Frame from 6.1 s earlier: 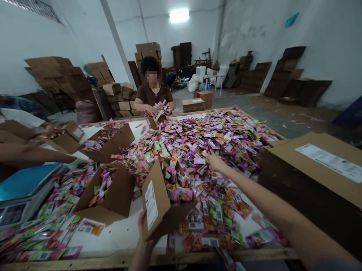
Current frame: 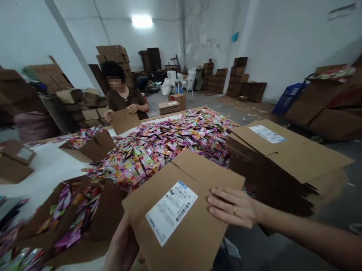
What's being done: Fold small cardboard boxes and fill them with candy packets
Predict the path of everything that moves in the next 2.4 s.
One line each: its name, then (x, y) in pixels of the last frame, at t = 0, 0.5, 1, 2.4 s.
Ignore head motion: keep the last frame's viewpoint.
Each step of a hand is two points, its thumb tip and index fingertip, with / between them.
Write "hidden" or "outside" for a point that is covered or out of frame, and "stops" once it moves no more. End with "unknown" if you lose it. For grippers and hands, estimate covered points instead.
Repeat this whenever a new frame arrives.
small cardboard box with label: (184, 211) (179, 212) (176, 196) (184, 197)
left hand: (136, 213)/(140, 202) (141, 207)/(137, 212) (155, 194)/(151, 183) unknown
right hand: (224, 213)/(210, 213) (207, 170)/(209, 167) (193, 187)/(187, 163) (175, 220)/(179, 205)

